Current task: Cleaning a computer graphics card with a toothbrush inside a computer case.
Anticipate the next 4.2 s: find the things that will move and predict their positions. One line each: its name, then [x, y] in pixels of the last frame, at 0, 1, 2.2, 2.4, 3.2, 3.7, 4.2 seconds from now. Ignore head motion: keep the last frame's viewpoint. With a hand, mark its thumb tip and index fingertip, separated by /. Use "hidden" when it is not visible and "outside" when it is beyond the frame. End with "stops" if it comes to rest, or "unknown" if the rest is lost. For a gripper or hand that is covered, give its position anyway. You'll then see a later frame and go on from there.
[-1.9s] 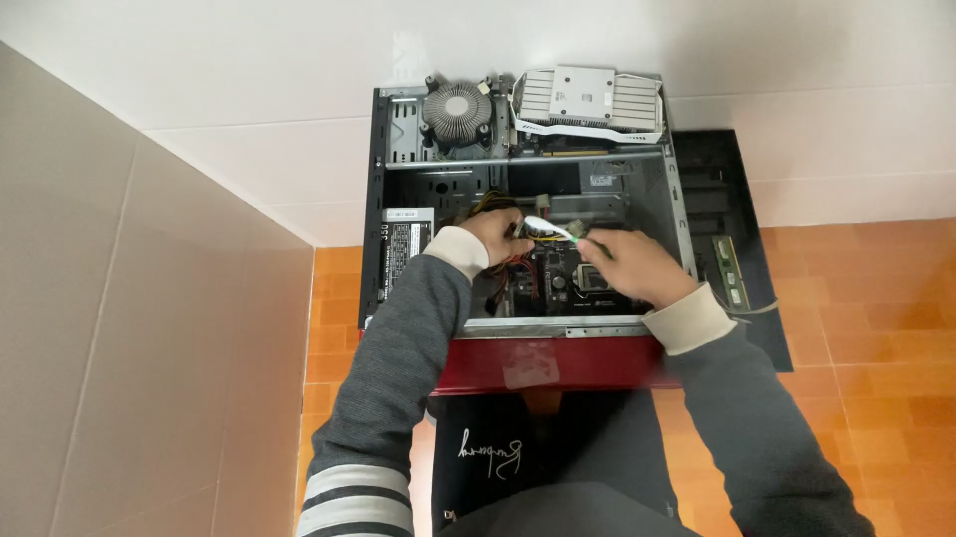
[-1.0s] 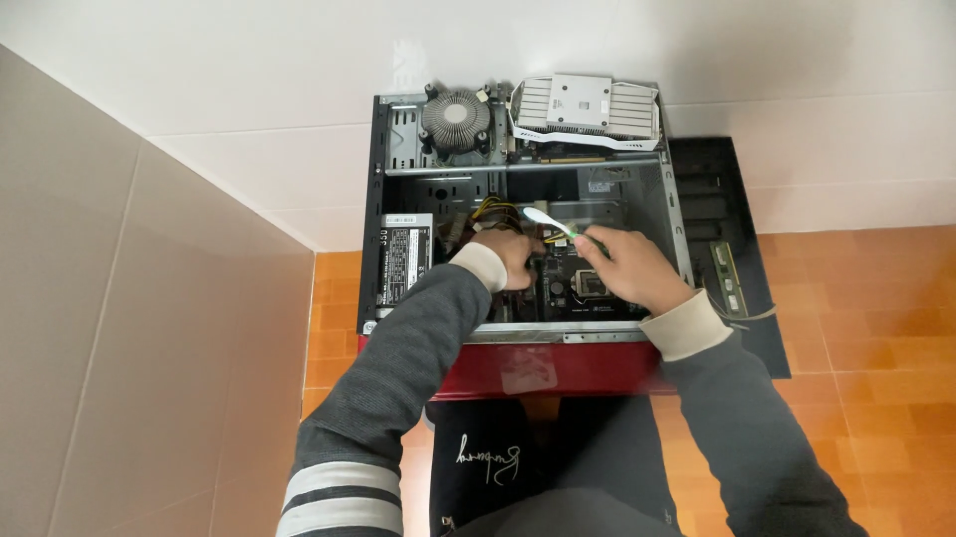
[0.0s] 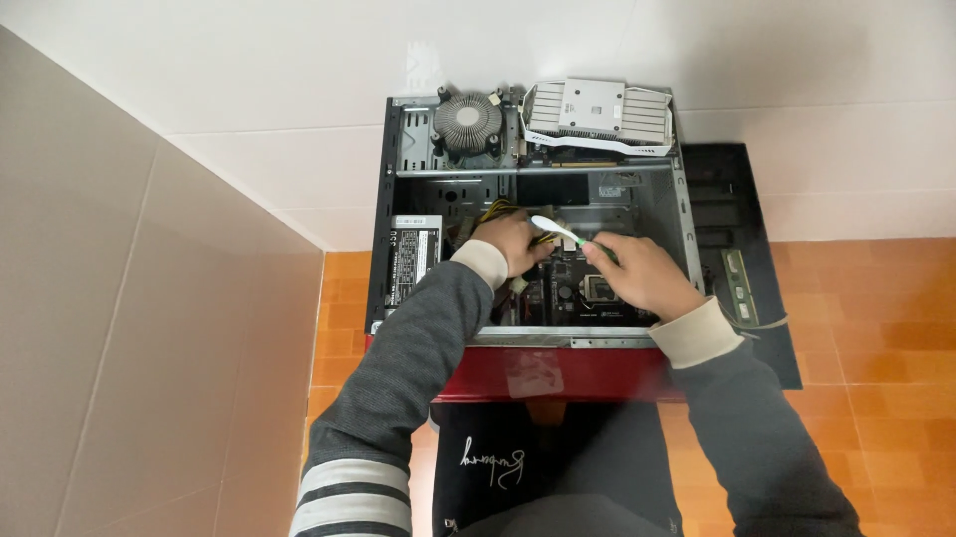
left hand: [553, 248]/[540, 241] [534, 229]/[534, 219] [539, 232]/[536, 226] [540, 232]/[532, 223] [544, 238]/[531, 235] stops

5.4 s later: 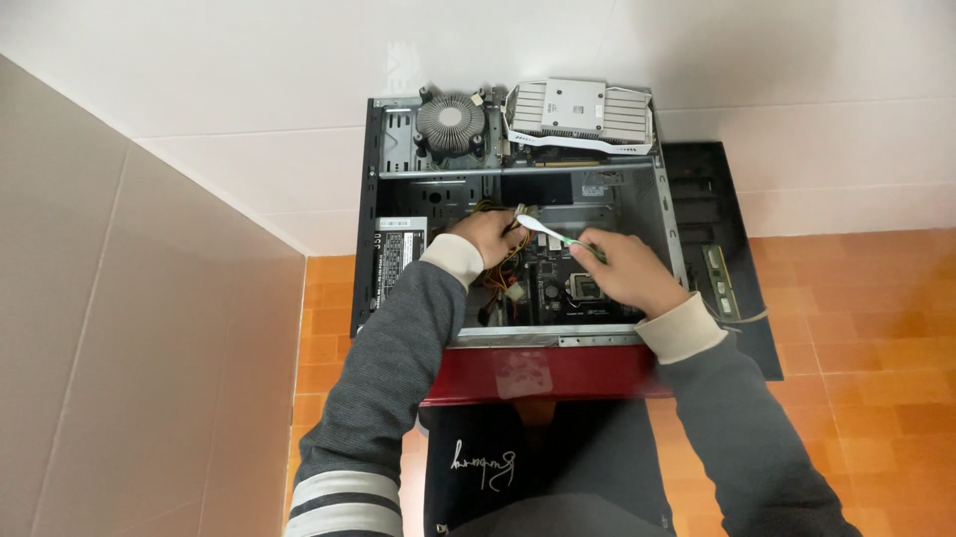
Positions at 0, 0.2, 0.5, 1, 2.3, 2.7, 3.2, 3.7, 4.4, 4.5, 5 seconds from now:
left hand: [530, 228]/[516, 227] [531, 229]/[515, 223] [534, 231]/[518, 223] [530, 231]/[517, 223] [534, 230]/[518, 224] [532, 241]/[515, 233] [530, 240]/[522, 227] [530, 236]/[523, 229] [516, 228]/[518, 221] stops

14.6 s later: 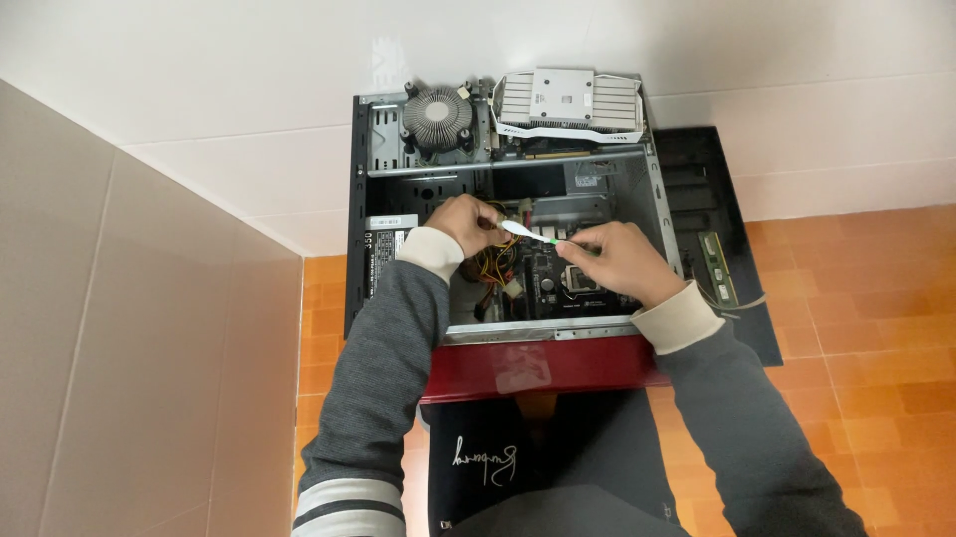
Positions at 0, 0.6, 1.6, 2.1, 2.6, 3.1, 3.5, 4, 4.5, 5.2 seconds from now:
green and white toothbrush: [556, 242] [558, 239] [557, 236] [561, 240] [556, 234] [557, 233] [627, 176] [695, 199] [668, 233] [686, 241]
left hand: [509, 238]/[504, 232] [509, 237]/[503, 229] [511, 237]/[508, 230] [502, 229]/[503, 222] [495, 210]/[504, 229] [499, 214]/[518, 196] [494, 193]/[512, 211] [507, 239]/[507, 235] [517, 222]/[508, 233] [519, 224]/[508, 229]
right hand: [566, 245]/[560, 253] [563, 248]/[566, 257] [563, 246]/[570, 260] [572, 245]/[573, 272] [583, 233]/[564, 254] [564, 249]/[560, 252] [602, 197]/[604, 209] [655, 233]/[701, 225] [666, 261]/[673, 252] [684, 276]/[691, 266]

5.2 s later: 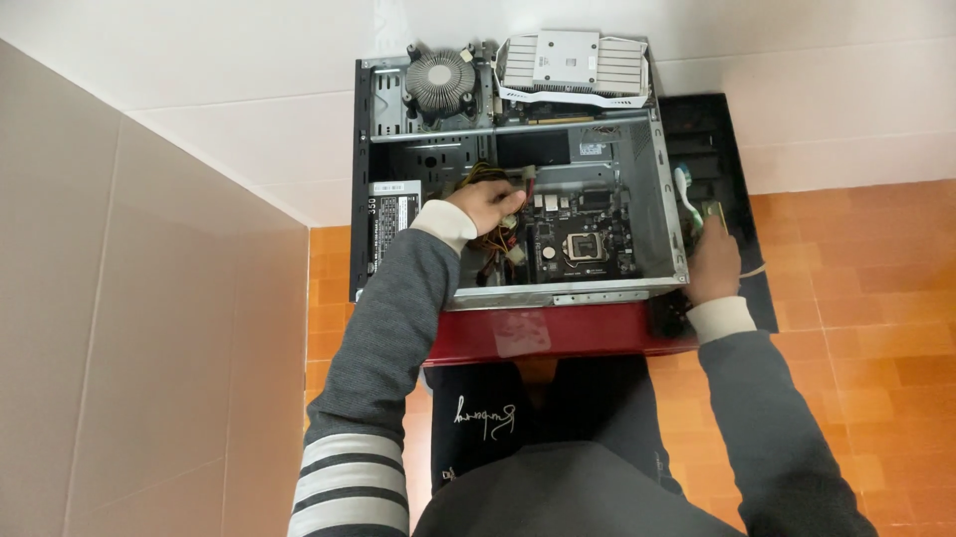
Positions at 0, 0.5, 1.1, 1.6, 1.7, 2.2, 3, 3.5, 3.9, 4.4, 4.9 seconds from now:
green and white toothbrush: [696, 215] [717, 201] [743, 185] [711, 132] [702, 127] [674, 130] [630, 134] [619, 133] [567, 188] [562, 195] [561, 201]
white graphics card heatsink cooler: [571, 69] [571, 69] [576, 71] [589, 88] [582, 109] [571, 158] [548, 189] [546, 195] [528, 183] stops
left hand: [525, 191]/[514, 198] [571, 122]/[584, 82] [563, 112]/[578, 26] [576, 149]/[559, 40] [570, 170]/[549, 67] [574, 209]/[552, 131] [543, 181]/[527, 159] [543, 186]/[532, 163] [522, 167]/[509, 144] [518, 171]/[507, 150] [514, 162]/[505, 145]
right hand: [693, 250]/[700, 240] [695, 225]/[706, 217] [698, 195]/[699, 195] [633, 147]/[673, 146] [622, 138]/[664, 144] [597, 155]/[640, 149] [570, 179]/[608, 162] [563, 184]/[600, 166] [563, 200]/[580, 222] [562, 201]/[576, 232] [563, 209]/[556, 220]

